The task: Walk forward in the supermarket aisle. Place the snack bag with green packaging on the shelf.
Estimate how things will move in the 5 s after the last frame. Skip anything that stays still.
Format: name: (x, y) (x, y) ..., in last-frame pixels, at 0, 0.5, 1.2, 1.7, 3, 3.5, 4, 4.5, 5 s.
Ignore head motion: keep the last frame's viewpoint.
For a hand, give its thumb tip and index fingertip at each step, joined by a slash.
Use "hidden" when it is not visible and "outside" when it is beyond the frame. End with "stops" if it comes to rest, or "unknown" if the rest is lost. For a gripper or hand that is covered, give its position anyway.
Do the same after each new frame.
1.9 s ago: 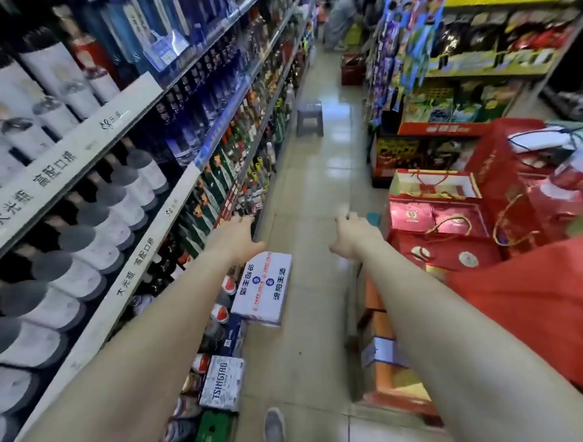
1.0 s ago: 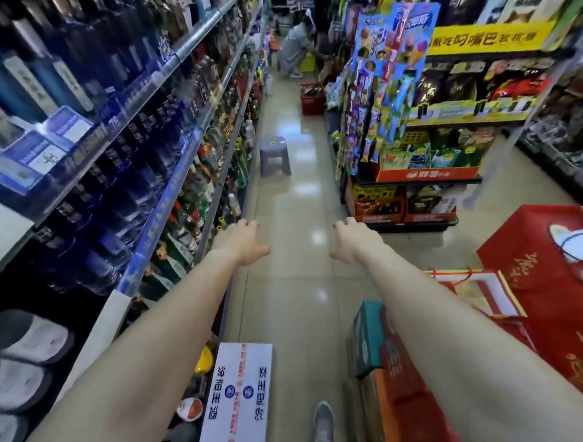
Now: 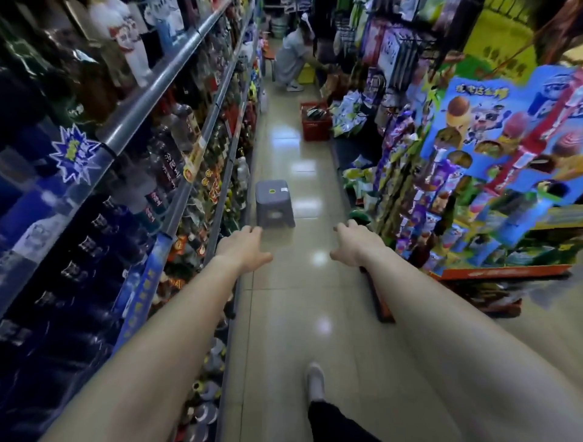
left hand: (272, 252)/(261, 228) (279, 153)/(271, 143) (294, 89)/(291, 85) (325, 70)/(323, 67) (362, 108)/(373, 110) (358, 168)/(368, 167) (346, 167)/(356, 166) (374, 194)/(385, 194) (379, 204)/(388, 204)
right hand: (332, 253)/(339, 232) (319, 154)/(325, 146) (320, 89)/(326, 85) (345, 76)/(352, 75) (362, 116)/(372, 123) (359, 179)/(369, 182) (347, 182)/(358, 185) (369, 212)/(381, 216) (370, 225)/(382, 222)

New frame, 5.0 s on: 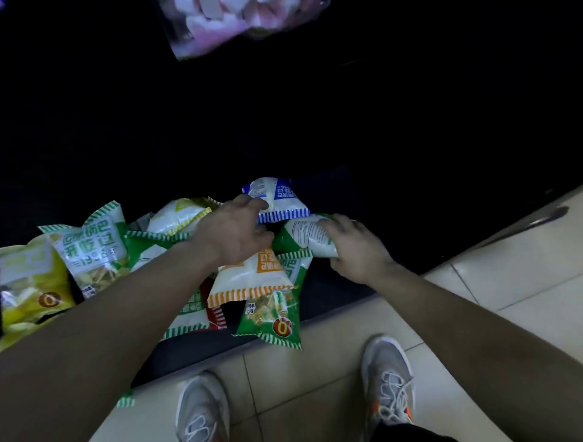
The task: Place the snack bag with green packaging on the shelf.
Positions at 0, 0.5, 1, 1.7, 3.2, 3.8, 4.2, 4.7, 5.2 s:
green and white snack bag: (308, 237) (343, 241) (349, 239) (347, 236) (344, 153) (335, 146) stops
blue and white snack bag: (276, 200) (276, 200) (276, 200) (276, 200) (276, 200) (276, 200) (268, 199) (291, 199) (313, 207)
left hand: (273, 228)/(266, 195) (282, 243)/(275, 205) (324, 237)/(320, 185) (335, 229)/(338, 179) (331, 145)/(330, 121) (237, 195)/(224, 167) (230, 201)/(219, 180) (228, 191)/(215, 172) (294, 210)/(291, 162)
right hand: (335, 260)/(320, 221) (364, 224)/(370, 223) (344, 225)/(364, 201) (354, 251)/(351, 211) (357, 239)/(359, 227) (325, 218)/(320, 200) (291, 222)/(282, 191) (312, 171)/(314, 173) (337, 172)/(335, 177)

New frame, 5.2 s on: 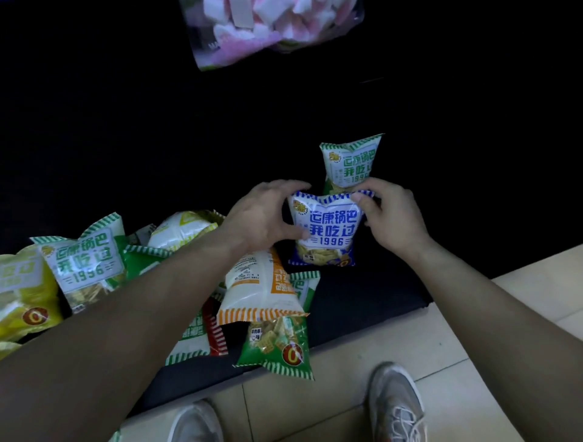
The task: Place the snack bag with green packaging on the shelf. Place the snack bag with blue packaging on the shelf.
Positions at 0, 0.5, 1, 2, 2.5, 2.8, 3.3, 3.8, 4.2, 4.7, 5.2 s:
blue and white snack bag: (327, 228) (352, 213) (373, 196) (371, 188) stops
orange and white snack bag: (258, 288) (258, 288) (258, 288) (252, 277) (248, 252) (272, 220) (302, 272) (330, 239) (375, 227) (388, 227) (389, 218)
left hand: (308, 231)/(306, 180) (343, 209)/(333, 191) (360, 184)/(354, 169) (185, 297)/(180, 243) (176, 286)/(169, 237) (182, 279)/(173, 231) (284, 288)/(295, 216) (331, 243)/(308, 203) (382, 227)/(356, 196) (391, 224)/(370, 196) (335, 250)/(315, 202)
right hand: (355, 192)/(351, 198) (391, 243)/(395, 228) (384, 281)/(385, 270) (261, 340)/(250, 268) (237, 284)/(249, 233) (272, 224)/(279, 197) (306, 270)/(301, 231) (413, 237)/(414, 229) (419, 303)/(417, 295) (404, 318)/(398, 304) (373, 313)/(369, 290)

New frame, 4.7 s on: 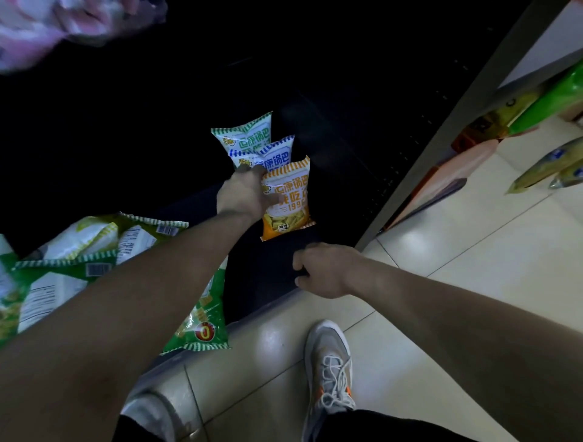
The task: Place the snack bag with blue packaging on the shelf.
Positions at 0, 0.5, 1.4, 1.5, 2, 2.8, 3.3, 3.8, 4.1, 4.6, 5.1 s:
green and white snack bag: (200, 319) (200, 319) (199, 302) (196, 304) (191, 273) (210, 266) (300, 227) (309, 231) (306, 234) (299, 226) (299, 226)
green and white snack bag: (56, 293) (56, 293) (56, 293) (56, 293) (56, 293) (56, 293) (56, 293) (56, 293) (56, 293) (56, 293) outside
left hand: (284, 196)/(264, 173) (209, 229)/(190, 188) (90, 292)/(85, 255) (85, 293)/(80, 258) (94, 293)/(88, 257) (198, 271)/(195, 221) (300, 234)/(282, 199) (307, 236)/(290, 203) (293, 244)/(278, 199) (91, 292)/(66, 247) outside
right hand: (296, 278)/(296, 267) (259, 278)/(260, 259) (182, 321)/(210, 248) (183, 319)/(207, 256) (193, 293)/(191, 237) (225, 288)/(210, 213) (334, 304)/(343, 285) (333, 308)/(339, 291) (318, 296)/(331, 286) (178, 272)/(189, 247) (43, 383)/(29, 309)

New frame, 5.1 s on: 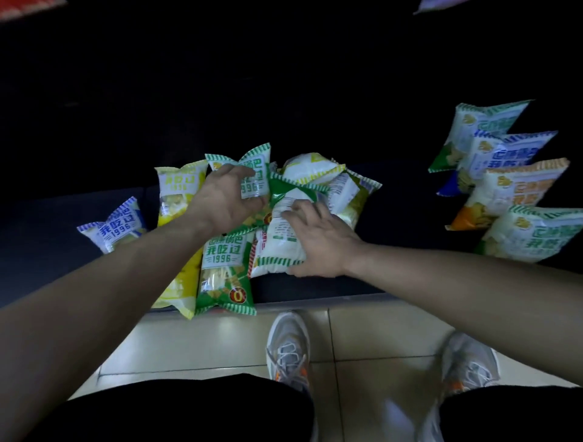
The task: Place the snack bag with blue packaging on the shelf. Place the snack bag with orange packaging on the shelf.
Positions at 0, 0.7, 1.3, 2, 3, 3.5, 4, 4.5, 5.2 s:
green and white snack bag: (284, 230) (299, 188) (311, 183) (380, 222) (412, 148) (416, 141) (415, 129) stops
olive and white snack bag: (348, 196) (348, 196) (348, 196) (348, 196) (348, 196) (348, 196) (355, 203) (353, 188) (387, 187)
left hand: (266, 197)/(251, 167) (256, 196)/(242, 169) (275, 196)/(262, 170) (380, 226)/(380, 175) (417, 142)/(405, 115) (404, 137)/(394, 102) (308, 216)/(300, 189) (299, 195)/(290, 174) (329, 188)/(319, 172)
right hand: (287, 270)/(284, 211) (309, 201)/(311, 172) (314, 196)/(330, 157) (394, 233)/(394, 182) (432, 252)/(434, 241) (422, 236)/(423, 225) (358, 258)/(358, 203) (347, 212)/(350, 189) (400, 173)/(417, 140)

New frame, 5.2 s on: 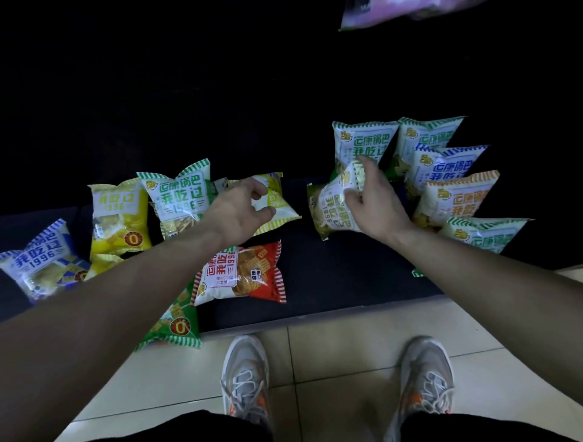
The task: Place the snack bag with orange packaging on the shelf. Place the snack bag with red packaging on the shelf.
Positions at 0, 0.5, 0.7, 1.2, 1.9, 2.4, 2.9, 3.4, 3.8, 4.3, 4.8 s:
olive and white snack bag: (336, 201) (336, 213) (363, 220) (363, 217) (368, 178) stops
red and white snack bag: (240, 274) (240, 274) (240, 274) (240, 274) (240, 274) (240, 274) (240, 274) (244, 272) (254, 279) (287, 264) (318, 219)
left hand: (273, 206)/(264, 189) (291, 212)/(279, 174) (344, 250)/(334, 177) (379, 237)/(352, 192) (379, 190)/(347, 171) (380, 184)/(341, 167) (312, 223)/(290, 186) (208, 277)/(204, 242) (191, 281)/(188, 253) (212, 266)/(201, 237) (305, 243)/(283, 202)
right hand: (345, 188)/(360, 154) (344, 236)/(346, 185) (374, 247)/(372, 176) (430, 220)/(434, 183) (398, 271)/(393, 252) (400, 277)/(395, 259) (349, 250)/(347, 231) (245, 275)/(246, 247) (239, 299)/(253, 260) (281, 300)/(278, 243) (317, 255)/(339, 210)

